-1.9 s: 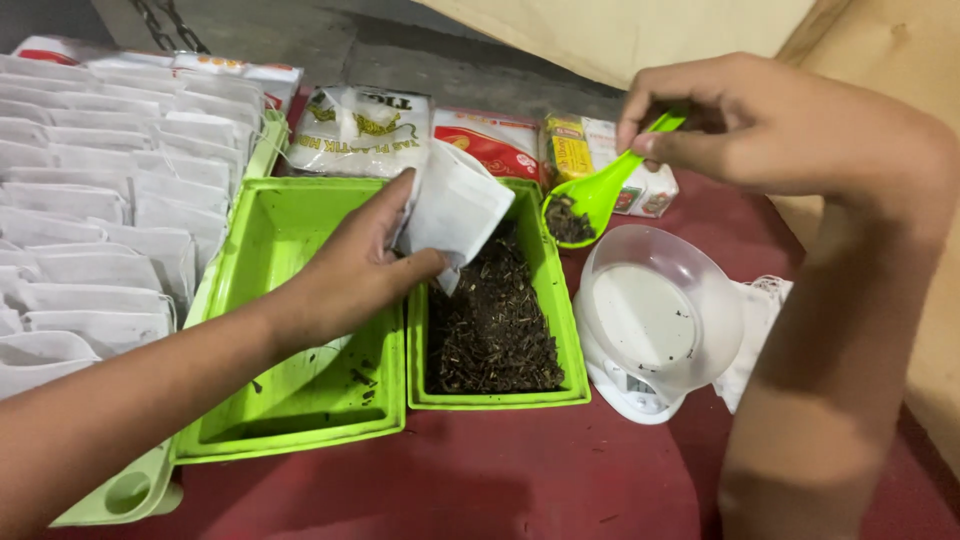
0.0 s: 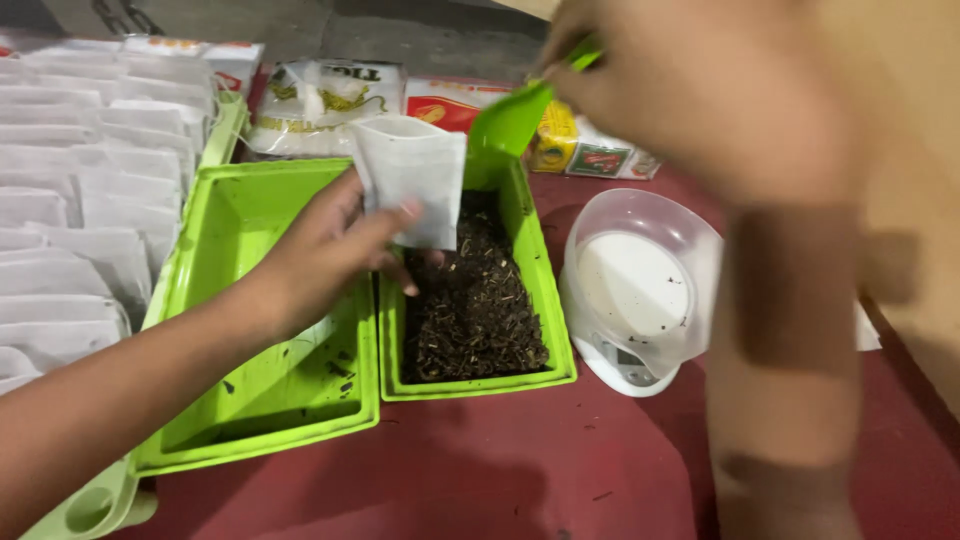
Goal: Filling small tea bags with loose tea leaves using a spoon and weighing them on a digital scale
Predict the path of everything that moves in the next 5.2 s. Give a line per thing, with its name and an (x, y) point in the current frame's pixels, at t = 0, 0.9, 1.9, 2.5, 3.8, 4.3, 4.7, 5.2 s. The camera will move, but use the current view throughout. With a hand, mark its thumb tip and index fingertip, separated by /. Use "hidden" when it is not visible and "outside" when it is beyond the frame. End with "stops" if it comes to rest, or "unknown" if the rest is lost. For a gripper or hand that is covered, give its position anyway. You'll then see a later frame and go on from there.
green plastic spoon: (522, 110) (541, 199) (509, 99) (457, 56) (565, 236) stops
white drawstring tea bag: (413, 183) (405, 171) (447, 220) (442, 214) (483, 263) (660, 265) (652, 256) (652, 256)
left hand: (410, 209)/(423, 169) (431, 235)/(414, 181) (452, 285)/(448, 250) (447, 273)/(444, 234) (484, 242)/(478, 240) (652, 244)/(678, 230) (679, 230)/(690, 211) (597, 379)/(623, 319)
right hand: (572, 80)/(570, 77) (602, 128)/(564, 149) (564, 19)/(556, 27) outside (805, 343)/(803, 344) (797, 357)/(832, 305) (777, 360)/(793, 295) (780, 338)/(775, 289)

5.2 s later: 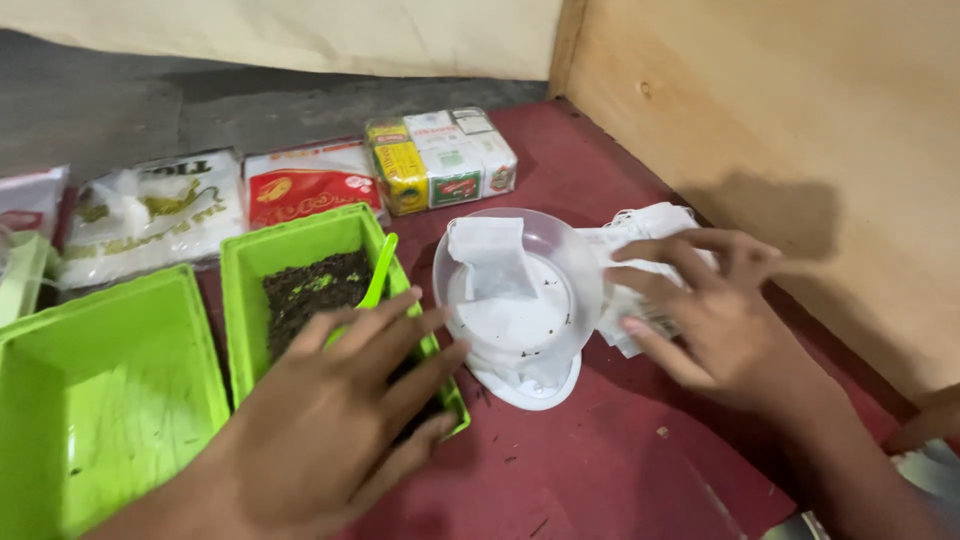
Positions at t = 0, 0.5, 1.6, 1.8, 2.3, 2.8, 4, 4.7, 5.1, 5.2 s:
left hand: (454, 428)/(467, 355) (459, 470)/(467, 378) (443, 430)/(474, 353) (447, 437)/(474, 361) (449, 443)/(452, 389) (447, 444)/(453, 389) (445, 433)/(452, 384) (443, 432)/(460, 379) stops
right hand: (625, 318)/(608, 273) (577, 364)/(514, 278) (598, 297)/(544, 273) (581, 323)/(519, 289) (564, 368)/(519, 297) (561, 373)/(512, 312) (558, 372)/(510, 282) (573, 410)/(553, 382) (556, 425)/(553, 394) (552, 428)/(549, 392)

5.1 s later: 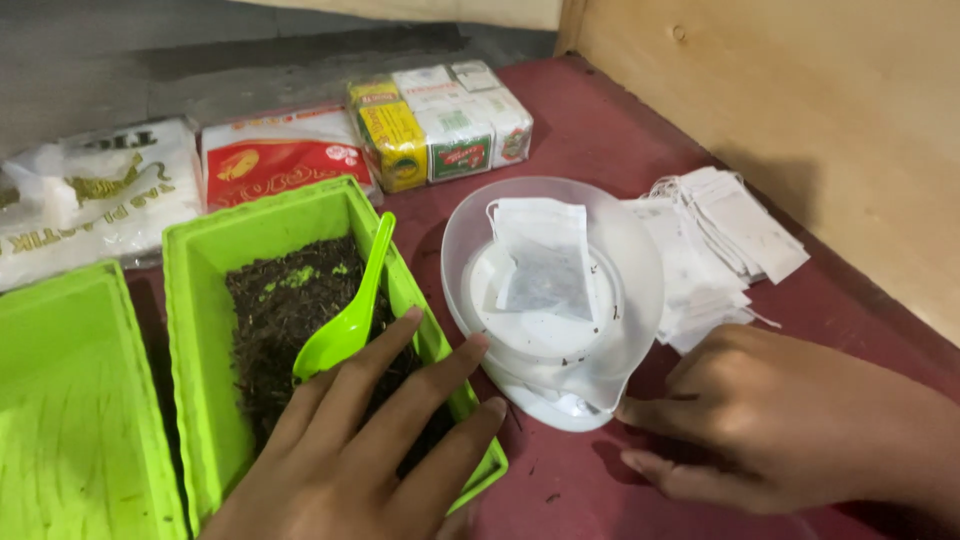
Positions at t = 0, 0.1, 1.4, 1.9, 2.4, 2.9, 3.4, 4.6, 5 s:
white drawstring tea bag: (540, 256) (540, 256) (538, 276) (549, 285) (592, 226) (321, 360) hidden hidden hidden
clear plastic scale bowl: (552, 280) (550, 279) (563, 303) stops
left hand: (477, 487)/(491, 406) (470, 486)/(490, 409) (476, 516)/(490, 433) outside/(505, 442) outside/(464, 358) unknown
right hand: (623, 467)/(611, 420) (616, 468)/(605, 416) (644, 308)/(568, 272) (642, 306)/(573, 286) (705, 335)/(645, 246) (412, 501)/(305, 392) outside (799, 199)/(791, 169) (742, 245)/(723, 230)

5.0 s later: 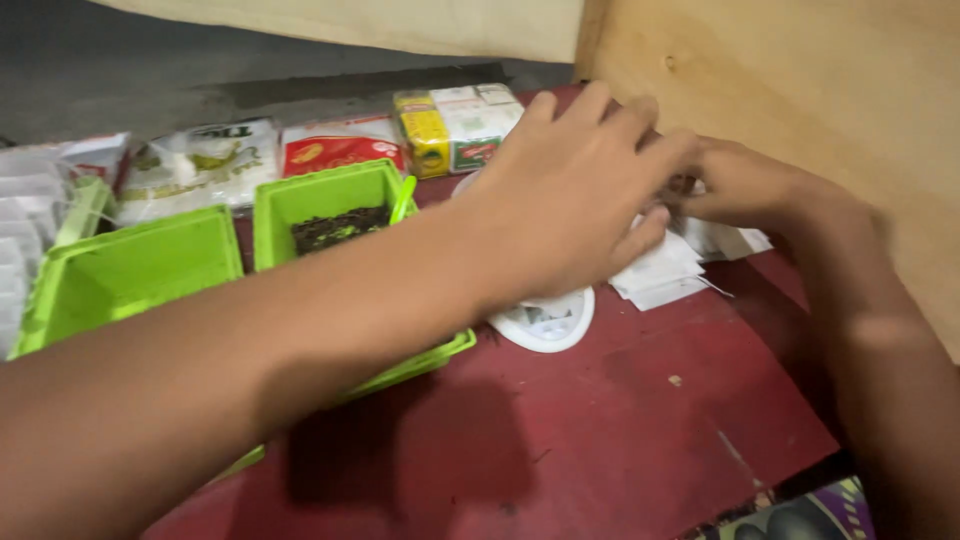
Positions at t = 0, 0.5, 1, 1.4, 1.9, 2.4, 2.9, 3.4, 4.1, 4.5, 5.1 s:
green plastic spoon: (402, 201) (402, 201) (402, 201) (402, 201) (402, 201) (402, 201) (402, 201) (402, 201) (333, 251) (329, 188) (324, 270)
white drawstring tea bag: hidden (638, 192) (657, 190) (648, 210) (651, 207) (705, 92) (541, 248) (184, 212) (220, 255) (175, 223) (204, 244)
left hand: (663, 219)/(662, 163) (645, 152)/(643, 134) (639, 188)/(659, 164) (607, 179)/(701, 160) (644, 148)/(631, 167) (656, 138)/(632, 87) (564, 282)/(533, 276) (203, 190)/(169, 201) (210, 211)/(185, 224) (148, 180)/(117, 184) (187, 210)/(183, 190)
right hand: (677, 210)/(666, 200) (682, 158)/(677, 151) (691, 193)/(684, 182) (701, 191)/(695, 180) (705, 169)/(709, 152) (770, 30)/(769, 46) (592, 219)/(608, 225) (490, 277)/(490, 214) (342, 185)/(360, 185) (350, 144)/(375, 134) (339, 234)/(351, 243)

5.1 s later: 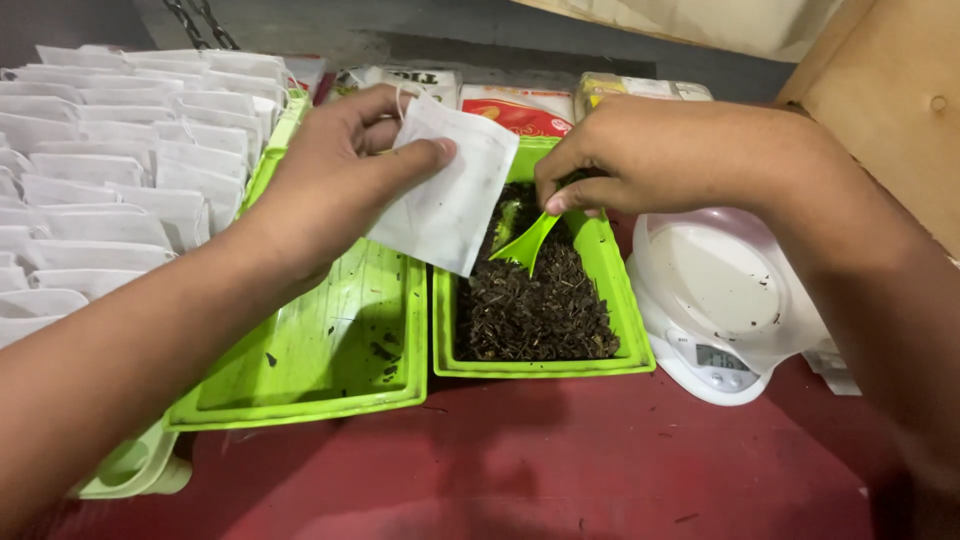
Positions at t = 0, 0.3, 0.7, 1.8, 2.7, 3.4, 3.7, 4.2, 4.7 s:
green plastic spoon: (528, 243) (533, 250) (543, 271) (577, 246) (511, 280) (511, 224) (566, 303) (546, 297) (611, 298)
white drawstring tea bag: (446, 186) (446, 191) (445, 199) (449, 192) (417, 162) (418, 162) (429, 174) (438, 181) (440, 182)
left hand: (447, 148)/(444, 127) (450, 138)/(456, 161) (438, 138)/(448, 171) (435, 122)/(427, 165) (401, 97)/(381, 140) (401, 92)/(386, 139) (420, 105)/(399, 151) (430, 113)/(412, 155) (433, 119)/(417, 164)
right hand: (557, 211)/(560, 223) (567, 215)/(557, 231) (551, 246)/(586, 251) (612, 213)/(609, 209) (555, 266)/(609, 255) (551, 234)/(617, 228) (626, 317)/(676, 229) (571, 271)/(625, 277) (625, 284)/(689, 281)

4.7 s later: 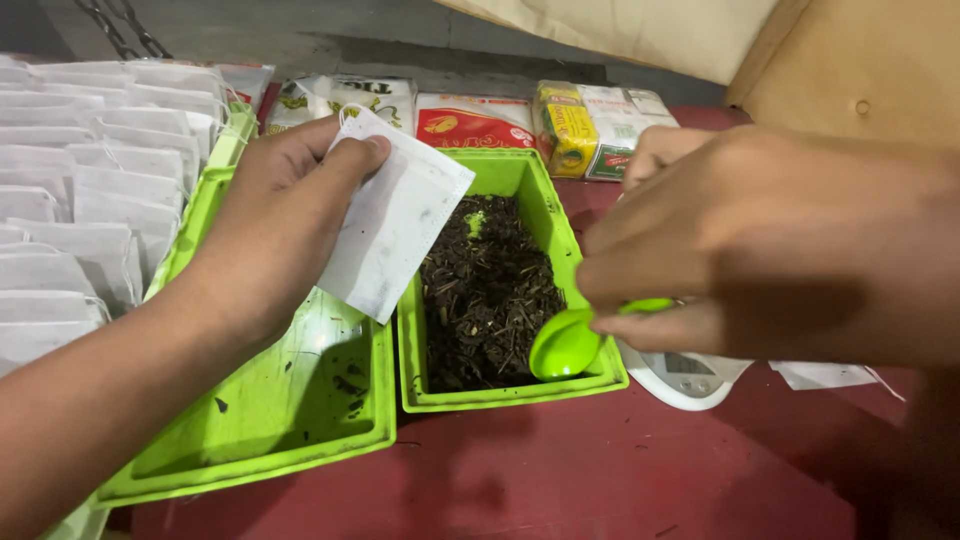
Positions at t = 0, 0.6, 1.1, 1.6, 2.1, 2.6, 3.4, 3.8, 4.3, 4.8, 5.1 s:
green plastic spoon: (573, 341) (526, 196) (499, 270) (507, 276) (557, 185) (544, 174) (538, 180) (533, 179) (497, 142) (481, 123) (468, 127)
white drawstring tea bag: (390, 213) (398, 220) (404, 221) (404, 229) (432, 268) (448, 293) (461, 300) (459, 293) (466, 235) (447, 210) (443, 207)
left hand: (380, 146)/(364, 195) (385, 169)/(406, 180) (404, 178)/(413, 196) (411, 178)/(424, 193) (452, 234)/(439, 231) (475, 268)/(454, 259) (480, 280)/(483, 258) (481, 273)/(486, 259) (472, 214)/(462, 206) (441, 173)/(444, 196) (439, 170)/(448, 172)
right hand: (586, 320)/(649, 312) (555, 154)/(579, 147) (509, 237)/(531, 247) (523, 232)/(531, 245) (596, 136)/(597, 146) (580, 116)/(585, 119) (570, 123)/(571, 128) (560, 125)/(557, 131) (544, 103)/(543, 94) (542, 77)/(538, 79) (523, 75)/(536, 83)

